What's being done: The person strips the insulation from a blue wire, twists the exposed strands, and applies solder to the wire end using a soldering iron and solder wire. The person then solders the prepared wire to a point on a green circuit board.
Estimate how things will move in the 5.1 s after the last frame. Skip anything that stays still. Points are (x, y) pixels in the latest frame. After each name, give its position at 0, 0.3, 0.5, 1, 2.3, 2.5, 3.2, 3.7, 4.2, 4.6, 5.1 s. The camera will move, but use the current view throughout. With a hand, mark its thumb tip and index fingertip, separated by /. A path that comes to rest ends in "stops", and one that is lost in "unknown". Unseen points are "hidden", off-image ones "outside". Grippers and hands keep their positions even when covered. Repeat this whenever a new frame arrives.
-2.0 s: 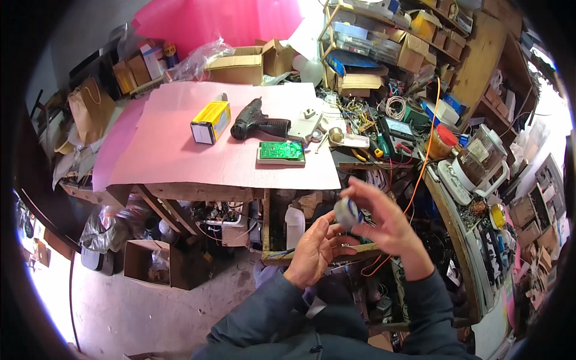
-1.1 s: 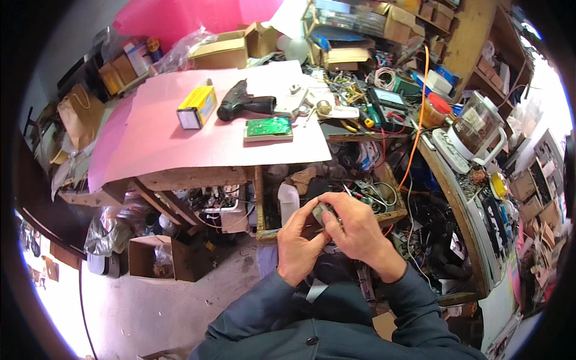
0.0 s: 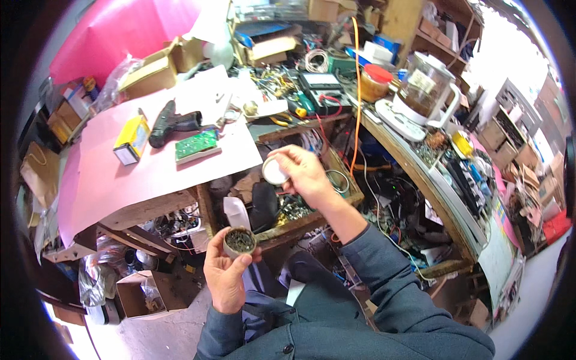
small round flux tin: (239, 243) (232, 258) (222, 260) (177, 260) (207, 245) (208, 247) (215, 248) stops
round tin lid with white inside: (275, 170) (260, 126) (258, 127) (254, 130) stops
short black power cord with blue wire: (270, 228) (270, 228) (270, 228) (238, 241) (251, 229) (248, 234) (244, 239) (243, 238) (243, 238) (243, 238) (247, 233)
left hand: (250, 256)/(230, 229) (242, 273)/(221, 243) (231, 272)/(209, 246) (185, 265)/(165, 253) (224, 256)/(193, 234) (226, 258)/(195, 236) (231, 261)/(200, 236) stops
right hand: (277, 157)/(270, 159) (259, 128)/(262, 113) (263, 128)/(268, 119) (233, 248)/(226, 239) (237, 233)/(236, 230) (236, 239)/(239, 235) (235, 244)/(238, 238) (235, 243)/(238, 238) (235, 244)/(238, 239) (236, 243)/(239, 238) (236, 240)/(234, 233)

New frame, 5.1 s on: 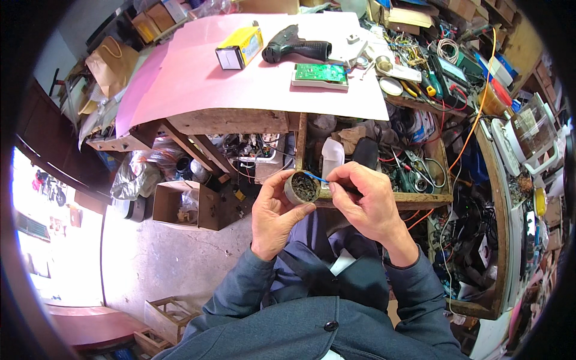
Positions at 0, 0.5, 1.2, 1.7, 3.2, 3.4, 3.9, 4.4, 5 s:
small round flux tin: (302, 188) (305, 190) (307, 189) (308, 191) (315, 194) (317, 196) (319, 200) stops
short black power cord with blue wire: (335, 184) (328, 185) (334, 181) (340, 186) (337, 205) (334, 208) (329, 211) stops
left hand: (314, 209)/(292, 170) (311, 208)/(303, 173) (314, 206)/(302, 172) (315, 209)/(303, 175) (324, 215)/(311, 174) (323, 217)/(315, 175) (320, 223)/(316, 182) stops
right hand: (332, 188)/(334, 180) (332, 189)/(334, 183) (340, 187)/(339, 180) (337, 188)/(333, 179) (345, 201)/(339, 196) (345, 201)/(337, 198) (348, 205)/(336, 198) (347, 210)/(335, 202) (343, 213)/(334, 205)

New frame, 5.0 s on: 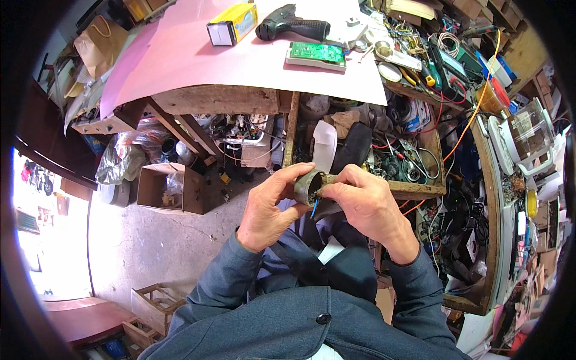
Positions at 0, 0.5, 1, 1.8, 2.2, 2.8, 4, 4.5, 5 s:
small round flux tin: (310, 187) (310, 187) (309, 185) (308, 183) (308, 183) (298, 175) (240, 39) (232, 38) (232, 38)
short black power cord with blue wire: (318, 200) (318, 201) (318, 199) (317, 197) (319, 199) (333, 182) (373, 159) (411, 97) (382, 91)
left hand: (308, 210)/(308, 166) (308, 210)/(308, 166) (308, 208)/(307, 164) (307, 205)/(304, 163) (307, 205)/(305, 162) (306, 197)/(288, 152) (246, 45)/(232, 34) (274, 48)/(263, 31) (386, 116)/(387, 114)
right hand: (335, 200)/(327, 191) (337, 200)/(326, 194) (337, 199)/(327, 190) (339, 199)/(328, 189) (339, 198)/(328, 190) (344, 182)/(340, 173) (371, 168)/(374, 158) (405, 106)/(416, 93) (391, 91)/(396, 72)

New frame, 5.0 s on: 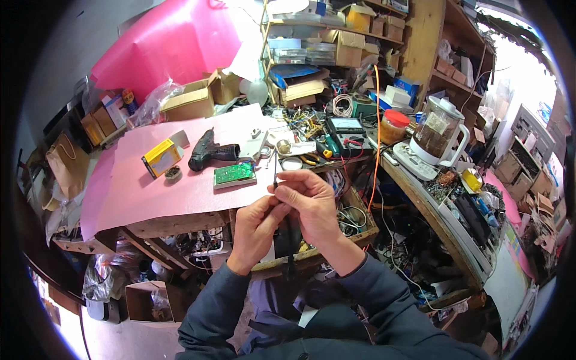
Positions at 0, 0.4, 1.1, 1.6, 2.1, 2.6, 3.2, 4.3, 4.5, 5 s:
short black power cord with blue wire: (276, 191) (275, 227) (273, 234) (274, 233) (272, 234) (272, 234) (274, 236) (283, 236) (288, 234) (278, 229)
black and red soldering iron: hidden hidden hidden hidden hidden hidden hidden (372, 71) (383, 67) (350, 102)
left hand: (286, 206)/(288, 203) (281, 229)/(284, 231) (275, 230)/(277, 232) (271, 226)/(274, 226) (272, 227)/(275, 227) (270, 227)/(275, 227) (275, 229)/(278, 232) (289, 239)/(288, 237) (293, 236)/(292, 233) (286, 231)/(283, 219)
right hand: (279, 190)/(280, 173) (339, 132)/(335, 128) (323, 204)/(320, 199) (317, 228)/(314, 224) (313, 232)/(311, 229) (313, 233)/(310, 228) (314, 225)/(311, 219) (368, 65)/(371, 68) (375, 65)/(380, 64) (377, 101)/(374, 99)

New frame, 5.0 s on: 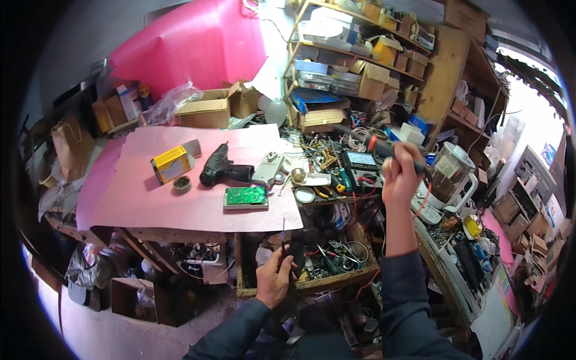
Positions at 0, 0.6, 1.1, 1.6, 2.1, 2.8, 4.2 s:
short black power cord with blue wire: (283, 256) (246, 255) (257, 256) stops
black and red soldering iron: (374, 144) (329, 250) (328, 257) (321, 260) (314, 264) stops
left hand: (290, 259)/(288, 246) (250, 259)/(250, 249) (259, 261)/(261, 258) stops
right hand: (400, 147)/(397, 144) (357, 261)/(344, 252) (344, 259)/(336, 254) (337, 262)/(333, 256) (327, 274)/(327, 262) (323, 278)/(324, 264) (323, 278)/(324, 265)

